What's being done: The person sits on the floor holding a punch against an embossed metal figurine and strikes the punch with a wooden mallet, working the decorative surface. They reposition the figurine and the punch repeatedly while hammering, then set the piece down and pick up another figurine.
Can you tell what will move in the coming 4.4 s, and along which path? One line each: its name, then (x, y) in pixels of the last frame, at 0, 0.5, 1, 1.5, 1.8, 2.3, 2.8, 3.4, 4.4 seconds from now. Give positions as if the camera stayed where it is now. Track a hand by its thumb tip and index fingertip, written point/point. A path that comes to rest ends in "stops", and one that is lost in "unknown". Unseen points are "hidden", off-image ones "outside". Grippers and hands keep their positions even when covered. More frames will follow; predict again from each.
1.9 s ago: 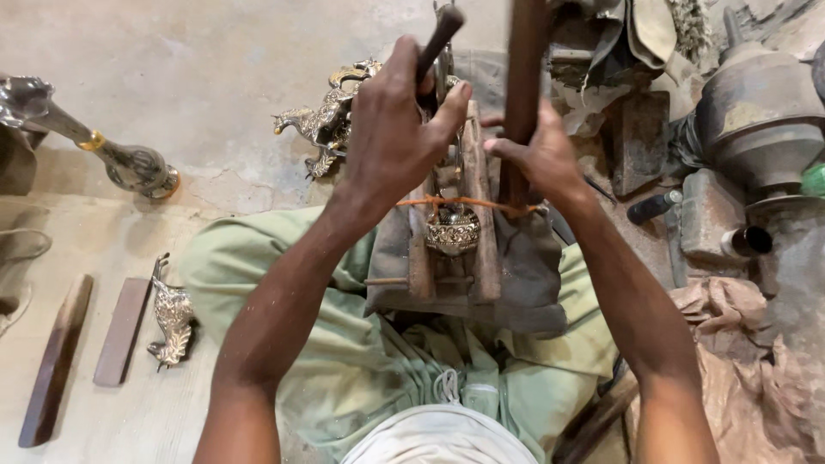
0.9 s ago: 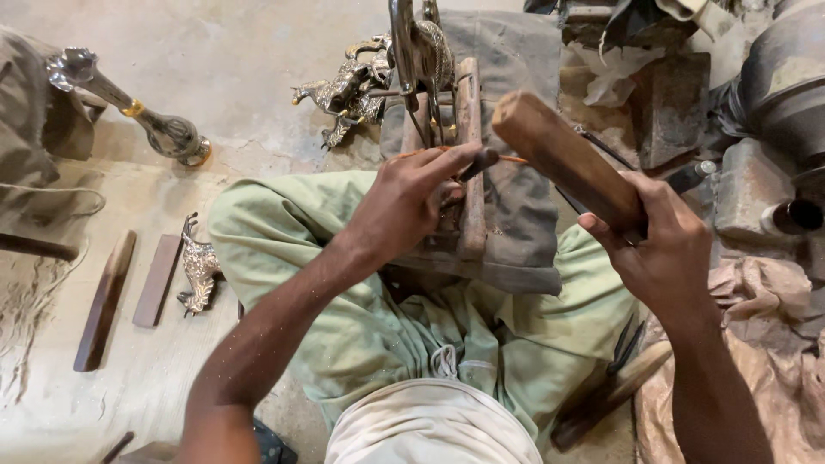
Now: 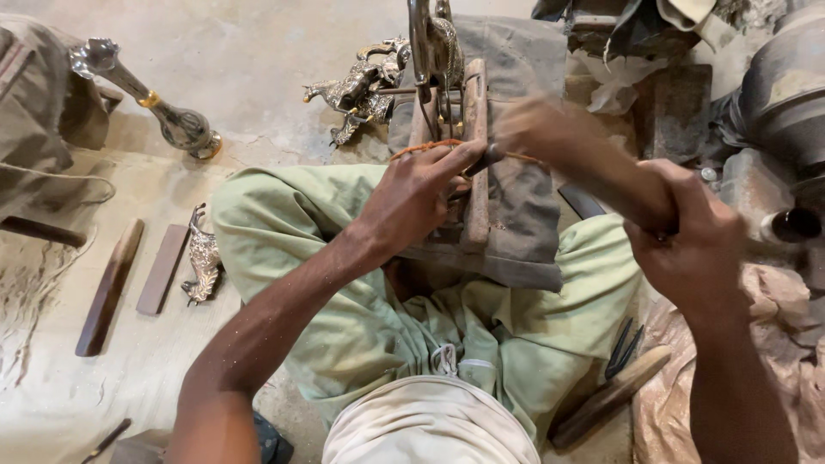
wooden mallet stick: (593, 168) (615, 148) (635, 137) (630, 140) (574, 172) (576, 169) (577, 167) (557, 170) (552, 168)
left hand: (436, 186)/(482, 140) (429, 185)/(475, 143) (425, 185)/(471, 143) (425, 183)/(468, 137) (425, 183)/(462, 136) (416, 184)/(455, 138) (408, 191)/(440, 144) (417, 184)/(429, 148) (412, 181)/(418, 145)
right hand: (633, 212)/(654, 166) (623, 203)/(657, 170) (638, 195)/(674, 175) (631, 200)/(658, 174) (663, 201)/(665, 180) (667, 189)/(669, 170) (629, 179)/(634, 162) (652, 179)/(647, 153) (628, 184)/(632, 164)

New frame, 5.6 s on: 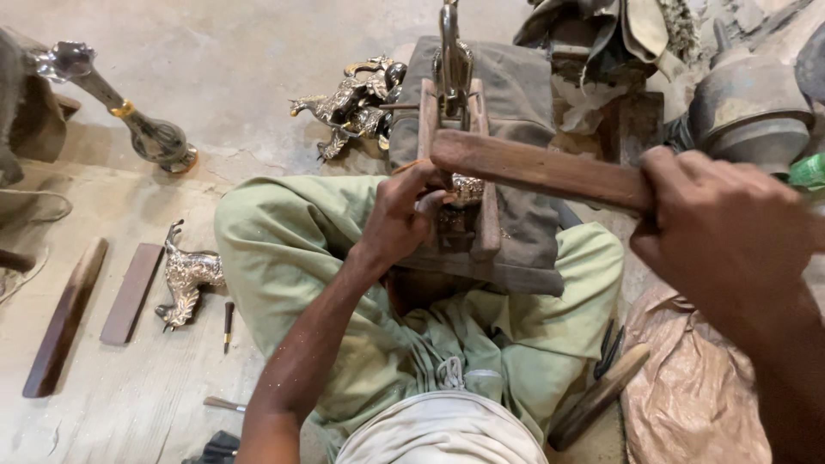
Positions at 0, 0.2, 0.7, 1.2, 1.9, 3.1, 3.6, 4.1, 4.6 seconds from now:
wooden mallet stick: (567, 175) (561, 183) (552, 176) (556, 178) (546, 161) (531, 165) (531, 349) (489, 345) (489, 345)
dark metal punch: hidden hidden hidden hidden hidden hidden (368, 42) outside outside
orange cord: (406, 165) (406, 165) (406, 165) (406, 165) (406, 165) (406, 165) (406, 165) (406, 165) (495, 149)
left hand: (444, 190)/(445, 170) (443, 194)/(443, 176) (441, 190)/(438, 167) (435, 190)/(435, 174) (428, 193)/(429, 170) (424, 193)/(415, 178) (377, 59)/(379, 81) (475, 14)/(449, 29) (485, 28)/(442, 23)
right hand: (648, 202)/(665, 178) (650, 209)/(658, 186) (636, 202)/(659, 179) (639, 199)/(643, 163) (634, 183)/(637, 146) (631, 184)/(631, 153) (540, 308)/(539, 311) (522, 172)/(536, 148) (612, 62)/(611, 74)

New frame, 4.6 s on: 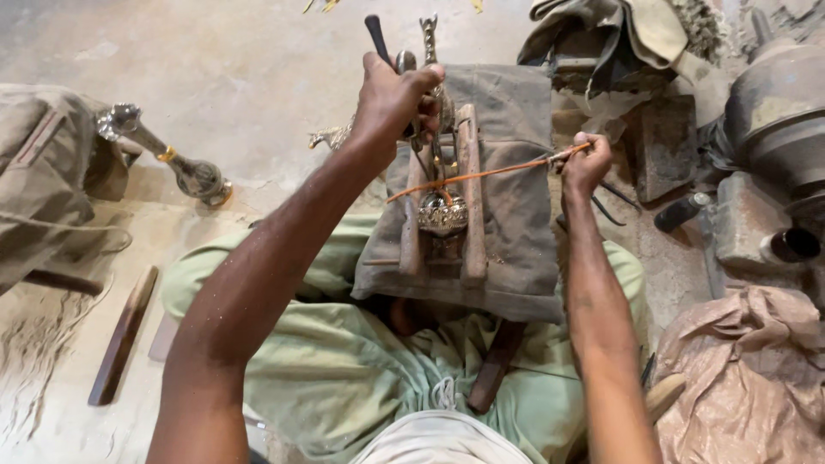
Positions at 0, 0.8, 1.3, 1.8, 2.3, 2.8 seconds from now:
dark metal punch: (378, 41) hidden hidden (82, 294) (193, 340) (191, 289)
embossed metal animal figurine on ball base: (434, 122) (378, 9) (235, 230) (140, 377) (217, 399) (232, 384)
orange cord: (477, 175) (407, 283) stops
left hand: (440, 68)/(402, 66) outside unknown
right hand: (580, 85)/(583, 96) (441, 291)/(424, 263) (454, 312)/(429, 293) (432, 298)/(421, 289) stops

